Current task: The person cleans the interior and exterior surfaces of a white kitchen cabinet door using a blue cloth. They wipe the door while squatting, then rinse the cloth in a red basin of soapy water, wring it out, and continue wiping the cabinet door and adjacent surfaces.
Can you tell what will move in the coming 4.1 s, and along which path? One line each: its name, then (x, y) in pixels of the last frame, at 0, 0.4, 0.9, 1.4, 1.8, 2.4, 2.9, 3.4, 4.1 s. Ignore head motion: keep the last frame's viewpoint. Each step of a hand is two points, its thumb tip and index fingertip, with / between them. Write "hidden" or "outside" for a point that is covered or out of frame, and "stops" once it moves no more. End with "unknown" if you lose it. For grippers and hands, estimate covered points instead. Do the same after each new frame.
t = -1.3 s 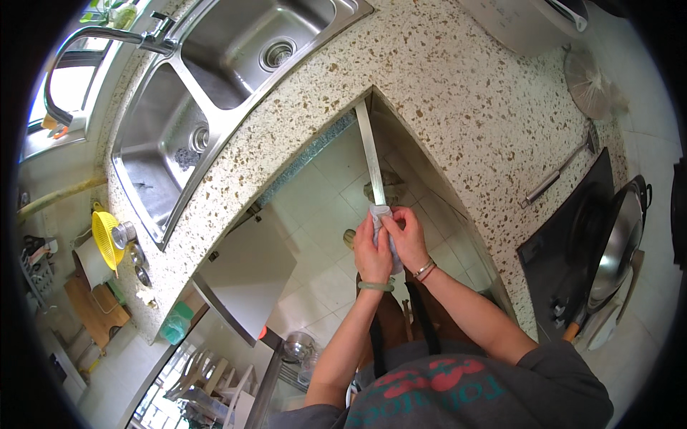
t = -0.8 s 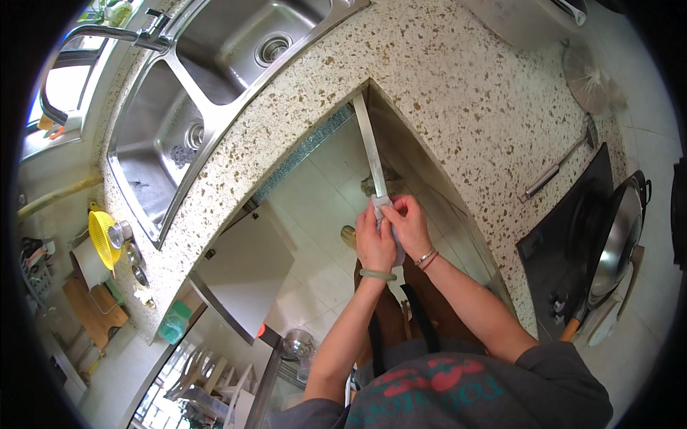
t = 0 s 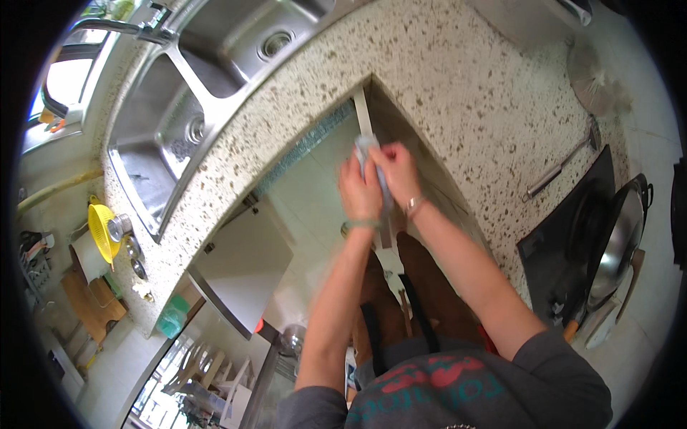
light blue cloth: (368, 153) (369, 118) (363, 133) (371, 159) (388, 184) (386, 185) (371, 193) (388, 235) (388, 235)
left hand: (370, 162)/(359, 149) (371, 127)/(364, 120) (363, 136)/(359, 133) (374, 161)/(370, 160) (394, 191)/(387, 184) (388, 186)/(382, 175) (372, 191)/(367, 184) (389, 234)/(380, 224) (391, 237)/(376, 220)
right hand: (369, 147)/(378, 153) (371, 114)/(379, 122) (366, 124)/(369, 134) (372, 147)/(379, 153) (393, 177)/(399, 183) (387, 173)/(393, 176) (383, 188)/(380, 189) (413, 194)/(386, 204) (419, 193)/(384, 209)

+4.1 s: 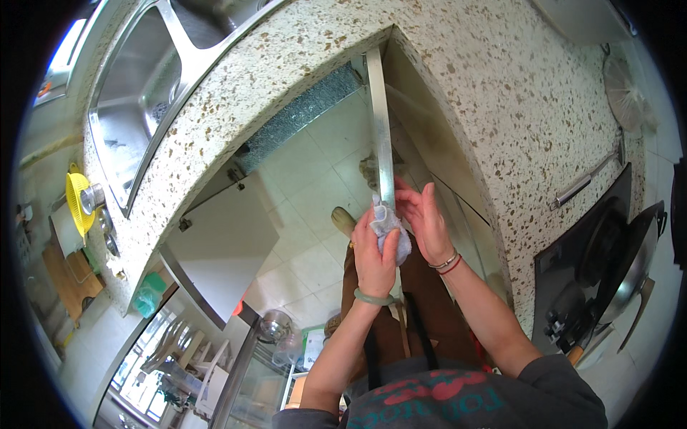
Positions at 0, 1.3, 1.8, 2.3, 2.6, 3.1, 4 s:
light blue cloth: (390, 228) (398, 231) (419, 225) (331, 262) (232, 288) (182, 272) (221, 343)
white cabinet door: (382, 139) (390, 149) (400, 134) stops
white cabinet door: (220, 247) (220, 247) (220, 247) (220, 247) (220, 247) (227, 270) (182, 320)
left hand: (393, 232)/(377, 209) (399, 226)/(384, 212) (420, 226)/(401, 206) (307, 259)/(325, 244) (223, 296)/(229, 278) (238, 307)/(209, 300) (225, 344)/(225, 331)
right hand: (433, 183)/(389, 197) (440, 196)/(398, 208) (448, 202)/(420, 196) (383, 219)/(379, 209) (232, 285)/(222, 271) (190, 280)/(179, 274) (208, 343)/(209, 338)

